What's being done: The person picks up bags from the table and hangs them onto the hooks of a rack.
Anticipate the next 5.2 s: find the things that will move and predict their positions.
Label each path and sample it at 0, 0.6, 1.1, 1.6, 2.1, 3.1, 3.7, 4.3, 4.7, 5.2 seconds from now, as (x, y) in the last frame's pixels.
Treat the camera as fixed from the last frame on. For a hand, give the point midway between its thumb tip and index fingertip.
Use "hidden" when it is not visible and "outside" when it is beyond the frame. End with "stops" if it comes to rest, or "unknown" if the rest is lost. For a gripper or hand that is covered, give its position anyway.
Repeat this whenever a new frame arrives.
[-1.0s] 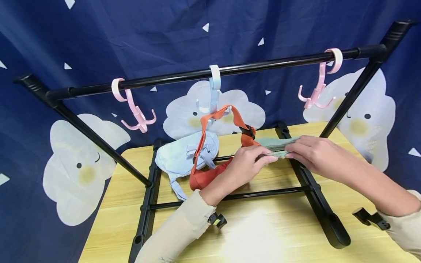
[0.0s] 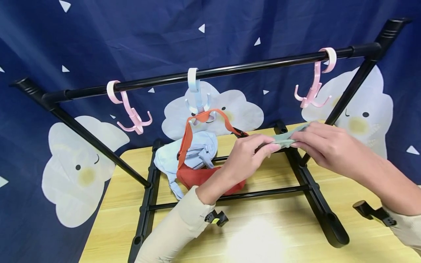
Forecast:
green corduroy shoulder bag: (282, 142) (282, 148) (283, 150) (282, 152) (298, 179) (320, 179) (321, 159) (322, 146) (320, 149) (319, 145)
left hand: (277, 148) (284, 140) (282, 132) (276, 126) (277, 125) (293, 127) (303, 110) (305, 96) (302, 92) (302, 92)
right hand: (294, 143) (304, 134) (300, 128) (293, 124) (292, 125) (329, 126) (344, 105) (351, 91) (348, 85) (346, 85)

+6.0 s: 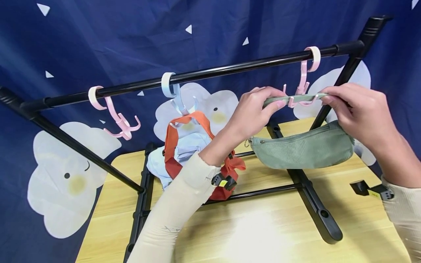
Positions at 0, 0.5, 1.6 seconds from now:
green corduroy shoulder bag: (303, 149) (301, 153) (290, 157)
left hand: (286, 99) (285, 102) (275, 108)
right hand: (324, 96) (321, 100) (321, 110)

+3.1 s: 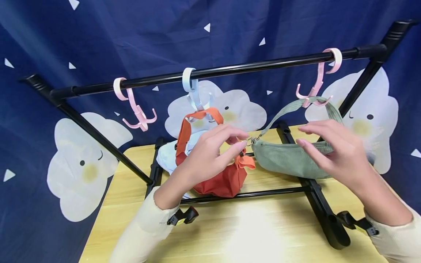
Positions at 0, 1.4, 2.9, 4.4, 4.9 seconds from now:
left hand: (245, 142) (189, 180) (180, 193) (184, 191) (179, 188)
right hand: (302, 136) (225, 183) (184, 201) (193, 192) (186, 192)

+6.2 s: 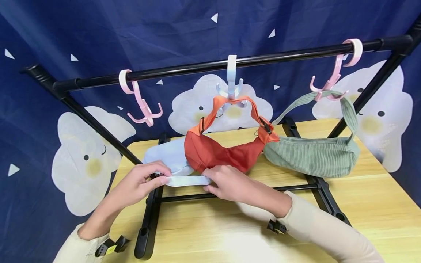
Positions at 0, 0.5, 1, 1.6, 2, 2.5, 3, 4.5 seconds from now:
light blue shoulder bag: (174, 158) (170, 160) (162, 176) (161, 178) (163, 177) (166, 175) (161, 187) (156, 171)
left hand: (167, 181) (156, 176) (142, 162) (119, 148) (117, 146) (119, 144) (107, 140) (98, 109)
right hand: (205, 187) (204, 183) (188, 182) (190, 161) (188, 151) (187, 138) (180, 129) (158, 107)

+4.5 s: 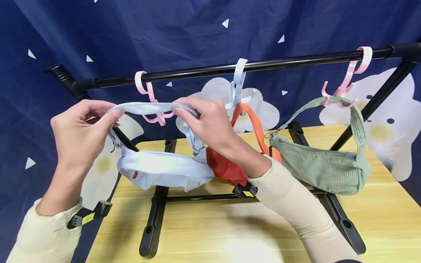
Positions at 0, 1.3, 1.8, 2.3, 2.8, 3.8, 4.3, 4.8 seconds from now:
light blue shoulder bag: (165, 170) (166, 172) (162, 173) (161, 169) (164, 168) (167, 174) (170, 175) (172, 176)
left hand: (113, 108) (118, 103) (131, 110) (131, 101) (133, 99) (136, 111) (142, 115) (146, 119)
right hand: (171, 108) (173, 115) (162, 111) (169, 110) (169, 111) (170, 118) (175, 120) (178, 122)

